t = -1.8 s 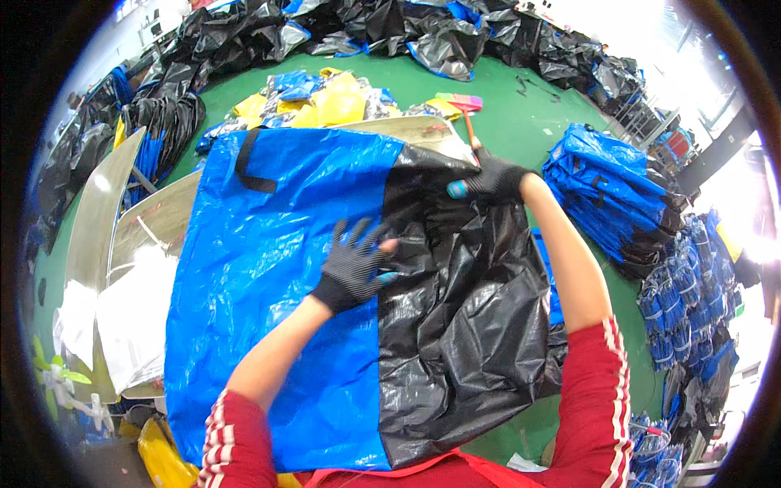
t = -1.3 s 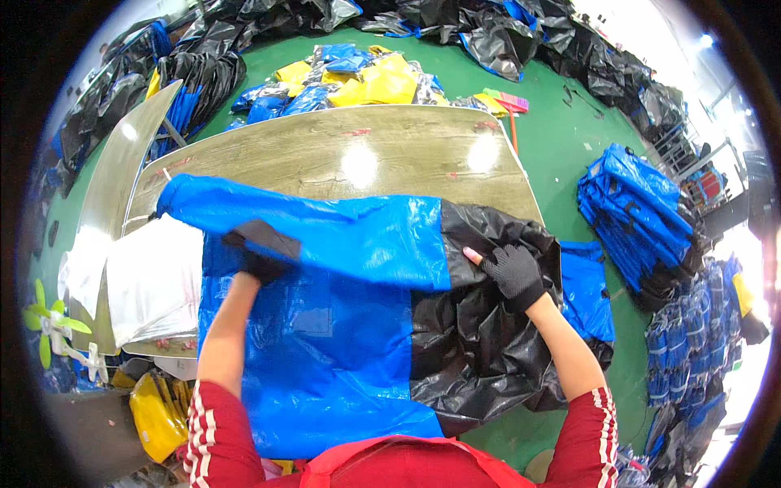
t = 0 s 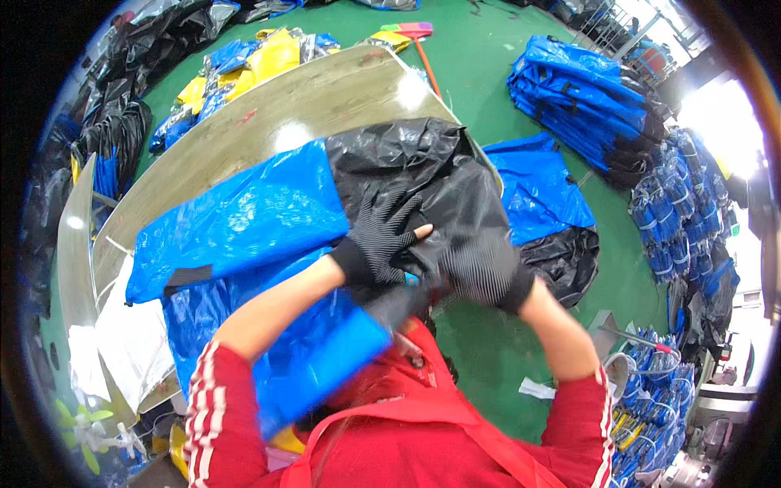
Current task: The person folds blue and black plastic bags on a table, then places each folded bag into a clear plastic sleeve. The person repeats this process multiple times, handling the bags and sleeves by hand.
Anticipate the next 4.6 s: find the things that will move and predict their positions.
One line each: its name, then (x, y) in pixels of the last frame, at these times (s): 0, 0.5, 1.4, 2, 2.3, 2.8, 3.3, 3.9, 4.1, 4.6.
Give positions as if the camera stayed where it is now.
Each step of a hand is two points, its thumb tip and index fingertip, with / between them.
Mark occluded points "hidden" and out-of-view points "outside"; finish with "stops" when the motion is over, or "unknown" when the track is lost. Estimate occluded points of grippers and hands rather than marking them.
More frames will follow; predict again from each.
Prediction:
blue and black plastic bag: (317, 256) (281, 241) (305, 230) (321, 260) (316, 265) (313, 261) (324, 247) (328, 239) (306, 250) (266, 284)
left hand: (404, 235)/(413, 193) (199, 379)/(194, 361) (202, 268)/(198, 243) (363, 283)/(375, 258) (258, 316)/(262, 291) (187, 348)/(187, 343) (327, 253)/(309, 211) (403, 231)/(372, 186) (402, 228)/(385, 191) (315, 283)/(293, 237)
right hand: (442, 280)/(433, 271) (391, 177)/(409, 169) (412, 201)/(426, 179) (413, 249)/(417, 237) (364, 197)/(374, 185) (374, 180)/(400, 173) (385, 172)/(400, 158) (480, 178)/(490, 166) (416, 201)/(417, 169) (317, 261)/(315, 212)

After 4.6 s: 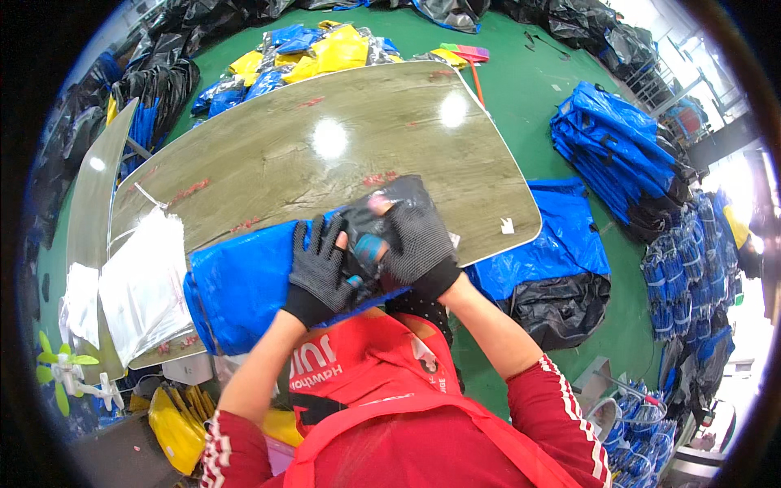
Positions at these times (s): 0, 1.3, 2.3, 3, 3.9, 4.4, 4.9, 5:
blue and black plastic bag: (311, 268) (387, 228) (389, 241) (362, 237) (371, 234) (398, 293) (336, 342) (338, 341)
clear plastic sleeve: hidden hidden hidden (142, 296) (197, 256) (263, 243) (279, 240) (284, 236)
left hand: (357, 277)/(346, 229) (379, 264)/(369, 199) (394, 206)/(400, 179) (299, 256)/(290, 253) (214, 253)/(211, 256) (294, 255)/(290, 254) (312, 313)/(307, 305) (313, 315)/(310, 300)
right hand: (372, 257)/(379, 209) (339, 298)/(335, 266) (405, 241)/(415, 196) (400, 239)/(399, 223) (409, 232)/(404, 221) (436, 282)/(433, 256) (370, 275)/(368, 269) (367, 269)/(366, 263)

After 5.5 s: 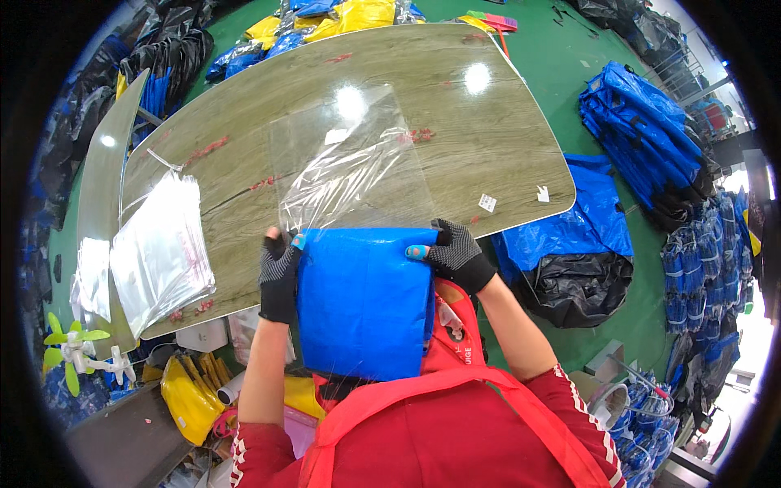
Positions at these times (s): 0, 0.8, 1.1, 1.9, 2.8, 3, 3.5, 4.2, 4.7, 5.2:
blue and black plastic bag: (365, 303) (374, 313) (392, 308) (389, 313) (398, 319) (411, 318) (384, 321) (431, 325) (403, 285) (415, 300)
clear plastic sleeve: (350, 165) (357, 222) (370, 200) (390, 263) (400, 283) (412, 277) (383, 299) (443, 338) (409, 285) (431, 279)
left hand: (299, 240)/(285, 227) (343, 321)/(332, 293) (320, 297)/(310, 280) (375, 373)/(356, 331) (353, 339)/(351, 300) (344, 321)/(348, 295) (329, 312)/(337, 290) (351, 296)/(333, 252) (340, 231)/(337, 226) (357, 133)/(350, 98)
right hand: (413, 247)/(425, 247) (405, 321)/(413, 281) (444, 298)/(444, 297) (435, 352)/(442, 306) (445, 318)/(437, 286) (452, 306)/(441, 289) (425, 325)/(421, 298) (467, 232)/(445, 223) (461, 212)/(454, 213) (428, 86)/(411, 102)

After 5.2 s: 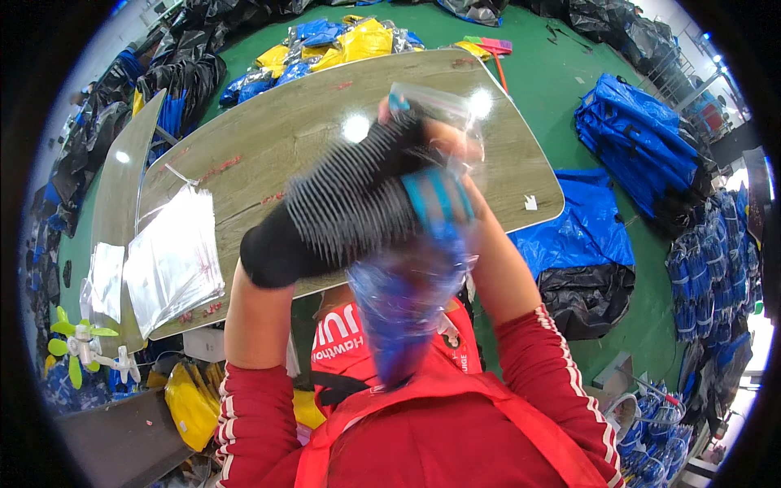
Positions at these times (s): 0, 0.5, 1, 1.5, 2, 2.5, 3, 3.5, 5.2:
blue and black plastic bag: (405, 299) (384, 308) (387, 296) (385, 293) (388, 291) (429, 253) (481, 244) (517, 37) hidden
clear plastic sleeve: (411, 268) (383, 290) (386, 279) (383, 276) (384, 274) (427, 247) (481, 240) (517, 37) hidden
blue and black plastic bag: (577, 253) (577, 253) (577, 253) (577, 253) (577, 253) (577, 253) (579, 247) (613, 149) (370, 191)
left hand: (342, 141)/(339, 117) (331, 248)/(333, 246) (317, 196)/(335, 198) (317, 191)/(322, 184) (279, 195)/(298, 198) (274, 250)/(283, 240) (293, 220)/(299, 211) (312, 155)/(337, 149) (500, 335)/(512, 308)
right hand: (406, 105)/(394, 121) (412, 184)/(388, 190) (432, 184)/(432, 188) (344, 183)/(338, 172) (469, 164)/(457, 163) (485, 246)/(476, 222) (498, 271)/(519, 260) (611, 220)/(607, 198) (453, 53)/(469, 50)

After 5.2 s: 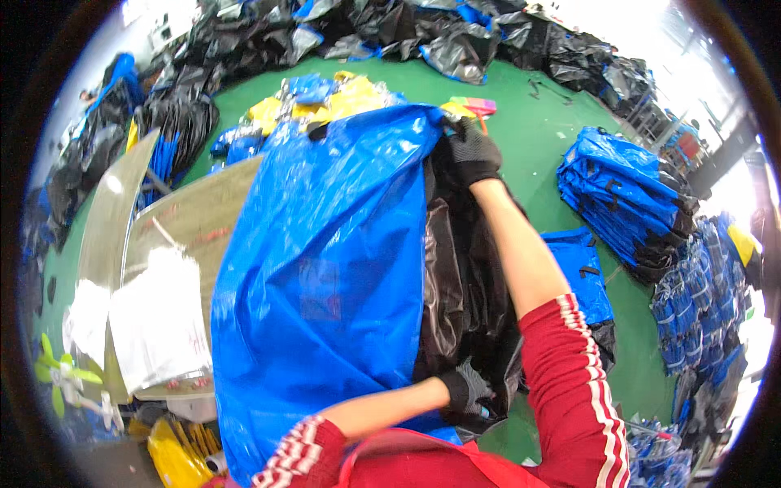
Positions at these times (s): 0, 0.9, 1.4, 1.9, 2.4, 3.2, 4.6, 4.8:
blue and black plastic bag: (360, 287) (365, 313) (350, 318) (370, 320) (378, 327) (379, 279) (363, 293) (378, 291)
left hand: (487, 414)/(499, 388) (232, 267)/(212, 254) (365, 281)/(363, 253) (295, 307)/(281, 265) (389, 310)/(384, 258) (444, 326)/(465, 308) (321, 289)/(320, 247) (395, 291)/(410, 268)
right hand: (446, 134)/(460, 129) (507, 228)/(519, 181) (472, 281)/(450, 278) (436, 275)/(431, 232) (519, 283)/(546, 258) (488, 270)/(486, 261) (466, 278)/(474, 235) (474, 290)/(483, 257)

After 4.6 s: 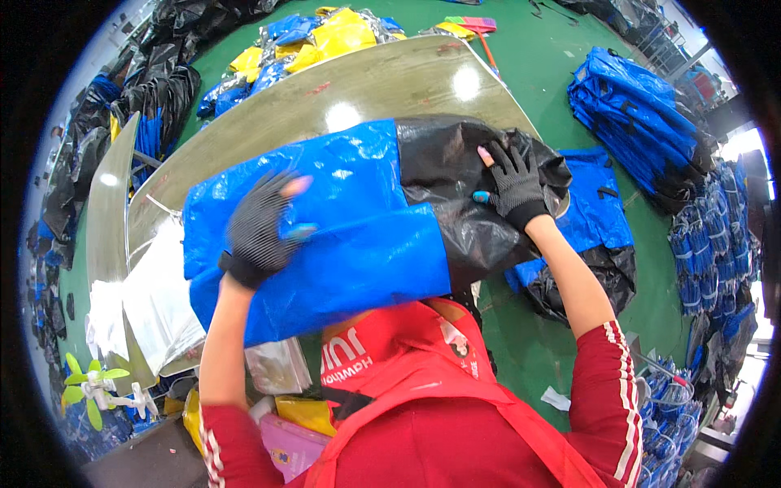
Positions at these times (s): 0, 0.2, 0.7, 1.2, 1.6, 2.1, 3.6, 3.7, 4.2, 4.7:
blue and black plastic bag: (366, 220) (383, 216) (401, 247) (382, 247) (398, 246) (417, 230) (337, 261) (341, 264) (409, 223) (360, 245)
left hand: (317, 222)/(311, 177) (401, 214)/(415, 187) (426, 292)/(441, 259) (202, 327)/(215, 297) (391, 275)/(387, 236) (481, 239)/(473, 188) (261, 292)/(217, 274) (257, 290)/(227, 268) (480, 219)/(475, 177) (336, 166)/(337, 137)
right hand: (478, 195)/(483, 148) (487, 207)/(493, 170) (440, 194)/(455, 187) (449, 192)/(470, 186) (445, 193)/(469, 183) (525, 182)/(536, 156) (387, 258)/(360, 230) (411, 235)/(383, 205) (544, 162)/(546, 146) (430, 270)/(403, 239)

